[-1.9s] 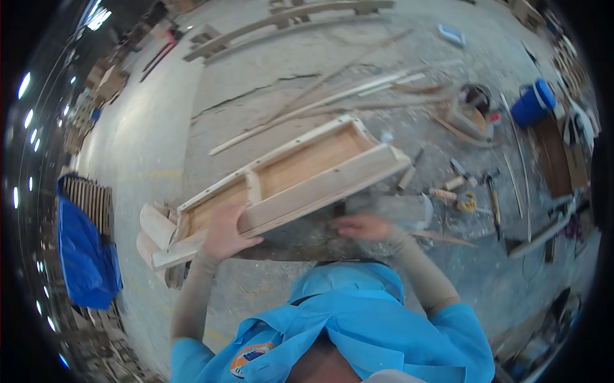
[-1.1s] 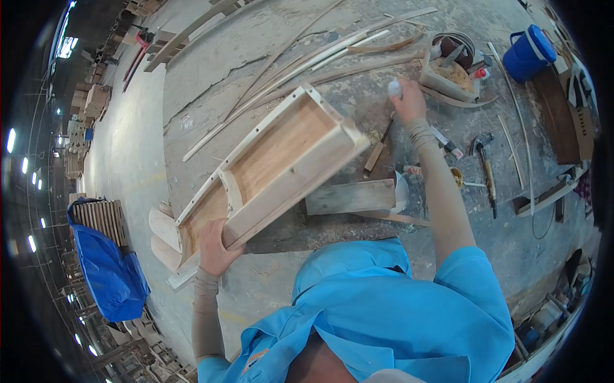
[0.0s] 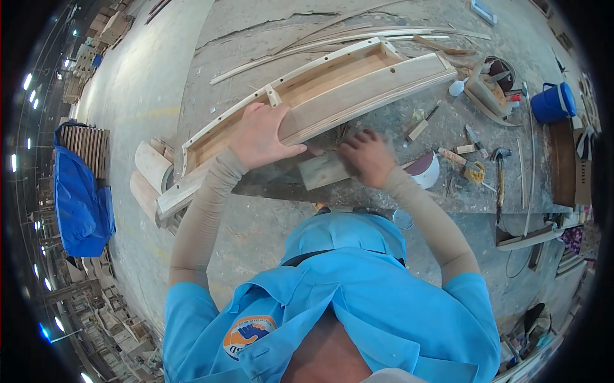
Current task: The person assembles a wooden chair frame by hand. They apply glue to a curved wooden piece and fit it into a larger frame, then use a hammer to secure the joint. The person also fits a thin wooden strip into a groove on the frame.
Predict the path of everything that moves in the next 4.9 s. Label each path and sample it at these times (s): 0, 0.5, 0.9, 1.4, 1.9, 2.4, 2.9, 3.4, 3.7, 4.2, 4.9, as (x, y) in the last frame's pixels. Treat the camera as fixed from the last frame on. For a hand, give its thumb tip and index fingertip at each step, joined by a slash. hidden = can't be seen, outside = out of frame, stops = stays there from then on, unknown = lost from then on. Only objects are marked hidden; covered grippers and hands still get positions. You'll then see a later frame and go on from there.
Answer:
curved wooden chair frame: (302, 105) (301, 114) (298, 116) (303, 122) (299, 124) (303, 122) (298, 124) stops
grey rectangular wooden block: (331, 168) (307, 166) (317, 169) stops
thin wooden strip: (440, 183) (440, 183) (374, 185) (456, 162) (440, 153) (425, 153) (394, 190) (423, 157) (431, 146) (440, 135) (483, 178)
left hand: (300, 150)/(287, 114) (308, 163)/(294, 125) (304, 161)/(290, 123) (311, 169)/(301, 134) (309, 173)/(307, 135) (303, 171)/(302, 135) (284, 207)/(306, 182) (297, 206)/(338, 202) (298, 222)/(319, 212) (298, 213)/(313, 207) (321, 206)/(337, 203)
right hand: (354, 171)/(339, 147) (347, 180)/(350, 155) (360, 183)/(365, 178) (458, 173)/(459, 167) (445, 162)/(444, 152) (426, 167)/(433, 141) (317, 234)/(315, 200) (338, 204)/(357, 162) (427, 174)/(447, 153) (443, 145)/(446, 133) (476, 223)/(477, 214)

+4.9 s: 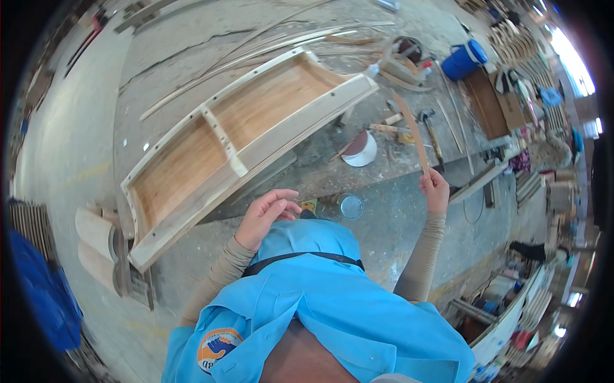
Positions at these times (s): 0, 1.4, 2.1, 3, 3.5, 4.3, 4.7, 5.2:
thin wooden strip: (416, 137) (303, 171) (346, 149) (339, 102) (341, 97) (344, 97) (343, 102) (326, 131)
left hand: (284, 202)/(297, 195) (289, 209)/(297, 201) (333, 163)/(330, 156) (341, 101)/(341, 92) (345, 99)/(346, 91) (347, 101)/(348, 94) (350, 101)/(351, 96) (354, 108)/(357, 88)
right hand: (425, 175)/(423, 168) (314, 163)/(305, 146) (353, 141)/(348, 137) (341, 130)/(355, 103) (333, 134)/(357, 105) (333, 134)/(357, 107) (333, 135)/(357, 106) (338, 134)/(359, 103)

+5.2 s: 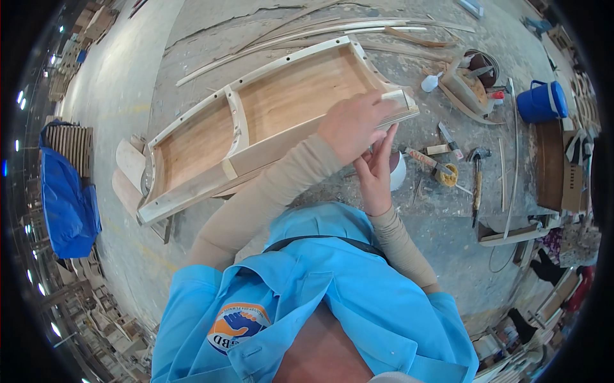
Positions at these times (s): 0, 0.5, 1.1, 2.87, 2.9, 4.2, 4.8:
thin wooden strip: (336, 153) (309, 154) (313, 151) (290, 164) (290, 165) (313, 159) (313, 155)
left hand: (380, 133)/(390, 109) (286, 173)/(286, 150) (298, 161)/(300, 153) (273, 176)/(273, 167) (271, 177)/(271, 169) (303, 172)/(306, 160) (300, 169)/(302, 155)
right hand: (355, 156)/(395, 125) (378, 134)/(382, 111) (375, 133)/(370, 126) (347, 150)/(339, 143) (347, 150)/(339, 143) (337, 156)/(330, 149) (334, 156)/(327, 147)

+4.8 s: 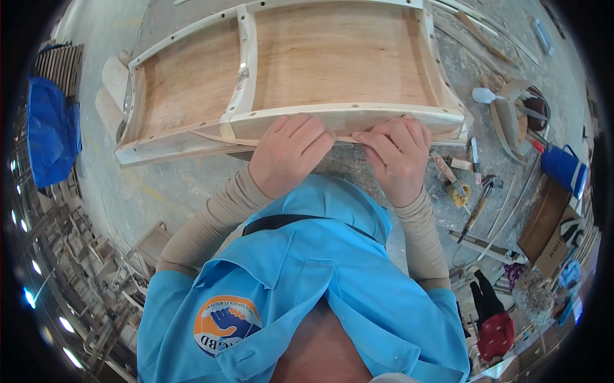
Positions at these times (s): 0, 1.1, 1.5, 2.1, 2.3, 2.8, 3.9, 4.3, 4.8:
thin wooden strip: (341, 139) (353, 134) (356, 134) (372, 133) (378, 135) (377, 129) (373, 130) (351, 132) (389, 129)
left hand: (319, 151)/(328, 136) (338, 146)/(343, 136) (371, 146)/(378, 140) (368, 145)/(375, 139) (366, 142)/(372, 139) (405, 138)/(413, 134) (412, 134)/(415, 134) (406, 125)/(407, 124) (403, 120)/(405, 119)
right hand: (364, 146)/(361, 135) (434, 143)/(433, 135) (433, 144)/(433, 135) (444, 145)/(446, 136) (443, 145)/(446, 138) (440, 143)/(446, 137) (443, 139)/(450, 132) (433, 134)/(442, 132) (432, 133)/(442, 132)

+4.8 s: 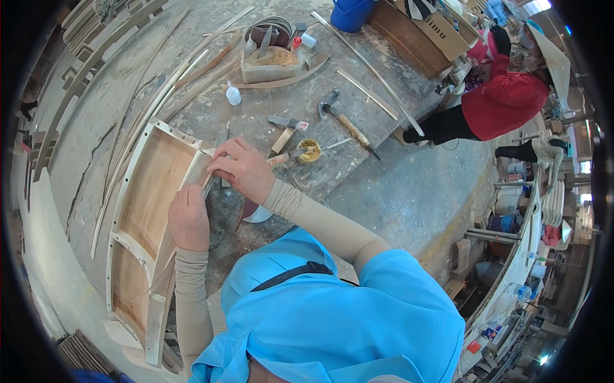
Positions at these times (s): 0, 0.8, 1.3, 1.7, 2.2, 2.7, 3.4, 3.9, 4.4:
thin wooden strip: (197, 211) (195, 210) (192, 211) (192, 217) (188, 218) (190, 228) (187, 242) (189, 235) (186, 243)
left hand: (201, 195)/(198, 194) (202, 193)/(200, 197) (202, 195)/(198, 194) (186, 238)/(168, 219) (178, 246)/(175, 237) (187, 251)/(181, 237) (187, 257)/(183, 249) (191, 252)/(184, 243) (185, 250)/(183, 247)
right hand: (219, 174)/(214, 169) (224, 164)/(220, 157) (213, 189)/(208, 184) (211, 188)/(209, 183) (207, 191)/(201, 189) (207, 209)/(202, 205) (202, 214)/(195, 212) (206, 214)/(200, 212) (199, 223)/(195, 220)

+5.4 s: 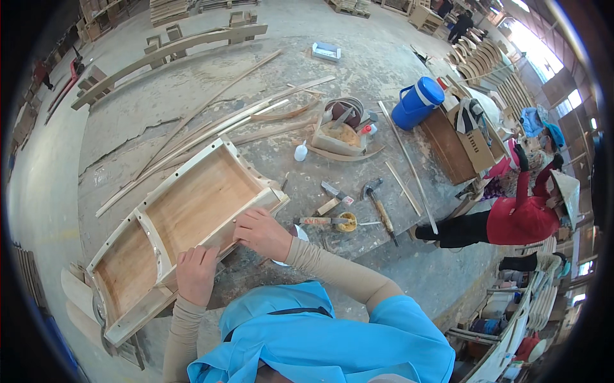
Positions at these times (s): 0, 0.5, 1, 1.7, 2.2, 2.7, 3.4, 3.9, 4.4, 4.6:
thin wooden strip: (223, 253) (223, 254) (225, 252) (219, 255) (222, 252) (230, 252) (234, 254) (235, 253) (235, 244) (237, 243)
left hand: (216, 260)/(214, 256) (215, 261)/(216, 255) (222, 265)/(221, 257) (212, 269)/(213, 259) (211, 270)/(206, 253) (238, 252)/(239, 240) (240, 257)/(242, 242) (241, 257)/(243, 242) (235, 251)/(238, 240) (235, 250)/(239, 239)
right hand: (241, 243)/(242, 240) (241, 244)/(240, 239) (243, 244)/(239, 241) (249, 239)/(240, 232) (291, 215)/(290, 217) (284, 206)/(285, 218) (283, 208)/(283, 222) (281, 208)/(281, 222) (265, 219)/(267, 232) (262, 219)/(264, 230)

